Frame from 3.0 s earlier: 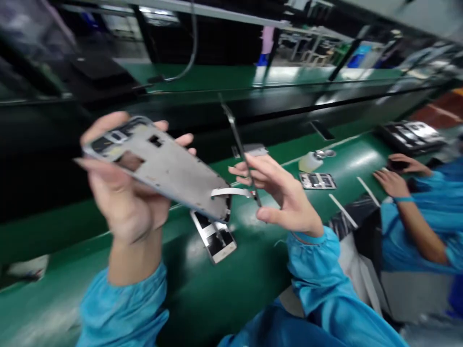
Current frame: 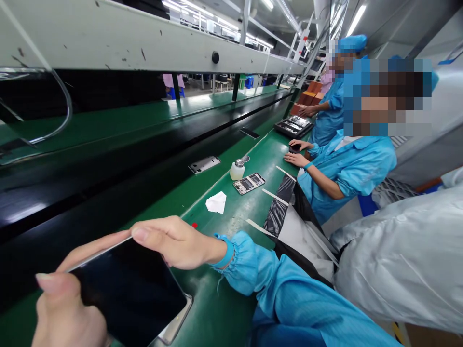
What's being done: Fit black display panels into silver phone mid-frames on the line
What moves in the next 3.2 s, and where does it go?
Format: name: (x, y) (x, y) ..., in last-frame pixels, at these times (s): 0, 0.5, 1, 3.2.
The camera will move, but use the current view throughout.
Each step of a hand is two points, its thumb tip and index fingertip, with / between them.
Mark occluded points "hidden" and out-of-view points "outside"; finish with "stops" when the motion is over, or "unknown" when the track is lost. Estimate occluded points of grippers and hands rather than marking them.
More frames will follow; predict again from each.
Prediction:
silver phone mid-frame: (124, 292) (131, 292) (141, 281) (95, 268)
black display panel: (129, 292) (138, 292) (142, 281) (95, 267)
right hand: (92, 245)/(145, 252) (84, 268)/(125, 264) (118, 218)/(118, 247) (152, 257)/(175, 270)

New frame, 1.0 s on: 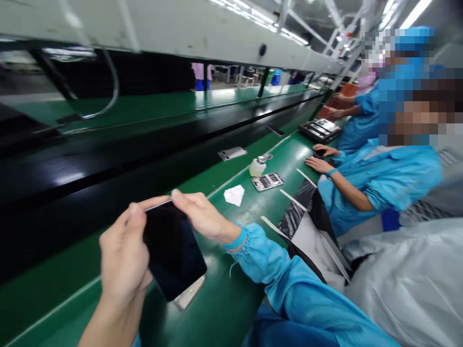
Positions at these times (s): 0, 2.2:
silver phone mid-frame: (171, 249) (136, 230)
black display panel: (173, 249) (136, 229)
left hand: (123, 203)/(156, 203) (43, 198)/(104, 196)
right hand: (158, 190)/(152, 217) (179, 231)/(195, 247)

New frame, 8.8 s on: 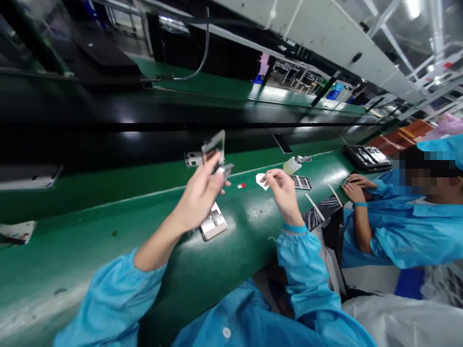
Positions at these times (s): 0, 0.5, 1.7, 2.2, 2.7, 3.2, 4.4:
silver phone mid-frame: (216, 164) (197, 191) (206, 179) (202, 182) (185, 161) (188, 171) (214, 209)
black display panel: (213, 152) (202, 141) hidden (255, 193) (264, 184) (275, 172) (214, 208)
left hand: (225, 174)/(223, 153) (170, 138)/(211, 145) (150, 143)/(185, 132) (145, 139)/(179, 132) (123, 137)/(170, 115) (112, 132)/(166, 115) (186, 161)/(223, 168)
right hand: (262, 175)/(262, 182) (241, 185)/(247, 188) unknown

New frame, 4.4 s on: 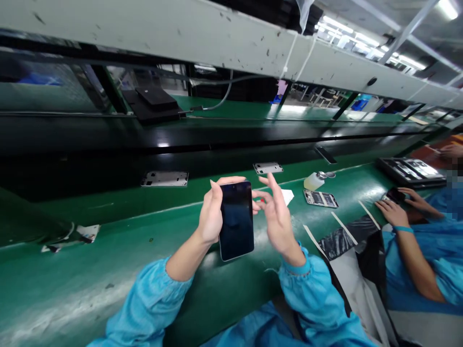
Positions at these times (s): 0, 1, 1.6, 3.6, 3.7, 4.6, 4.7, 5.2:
silver phone mid-frame: (237, 221) (255, 217) (222, 202) (278, 162) stops
black display panel: (237, 220) (255, 217) (222, 202) (278, 162) stops
silver phone mid-frame: (268, 168) (268, 168) (268, 168) (268, 168) (268, 168) (294, 149) (281, 145) (231, 218)
black display panel: (232, 236) (232, 236) (232, 236) (232, 236) (232, 236) (239, 216) (240, 213) (249, 187)
right hand: (259, 203)/(248, 180) (259, 198)/(245, 215) (244, 224)/(250, 253) (226, 220)/(229, 197) (229, 216)/(228, 200) unknown

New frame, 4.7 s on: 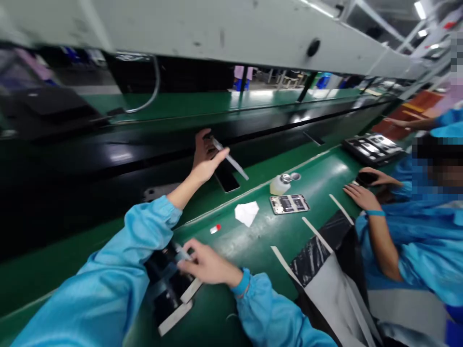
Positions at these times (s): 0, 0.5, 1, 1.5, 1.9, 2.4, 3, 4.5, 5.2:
silver phone mid-frame: (229, 158) outside outside outside outside outside outside outside hidden
black display panel: (181, 272) (171, 250) (124, 307) (152, 292) (140, 290) (27, 292) hidden outside outside
left hand: (227, 148)/(215, 132) (90, 269)/(163, 239) outside/(173, 262) outside/(201, 268) outside/(188, 266) outside/(125, 256) unknown
right hand: (171, 266)/(182, 259) (178, 266)/(192, 247) (163, 285)/(175, 247) (186, 273)/(196, 256) (188, 264)/(199, 260) (217, 227)/(228, 231) (214, 223)/(224, 231) outside outside

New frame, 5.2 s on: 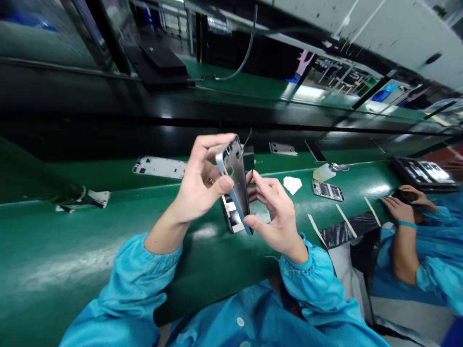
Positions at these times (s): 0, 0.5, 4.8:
silver phone mid-frame: (234, 183) (233, 180) (297, 147)
black display panel: (247, 178) (234, 180) (297, 147)
silver phone mid-frame: (283, 148) (283, 148) (291, 121)
black display panel: (233, 214) (233, 214) (255, 180)
left hand: (232, 176)/(230, 140) (233, 170)/(236, 140) (301, 103)/(289, 97)
right hand: (242, 221)/(249, 173) (232, 215)/(233, 178) (256, 171)/(245, 166)

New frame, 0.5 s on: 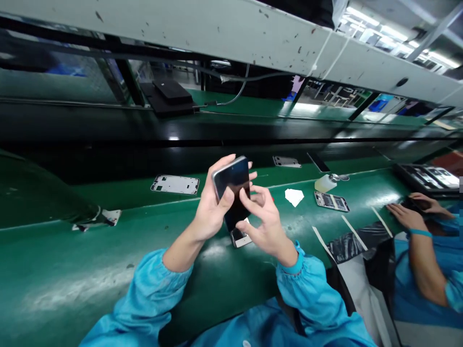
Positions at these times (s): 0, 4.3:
silver phone mid-frame: (233, 196) (297, 160)
black display panel: (234, 196) (297, 160)
silver phone mid-frame: (287, 162) (296, 136)
black display panel: (241, 236) (257, 194)
left hand: (231, 188)/(234, 161) (294, 122)/(284, 117)
right hand: (234, 229)/(234, 194) (257, 186)/(248, 181)

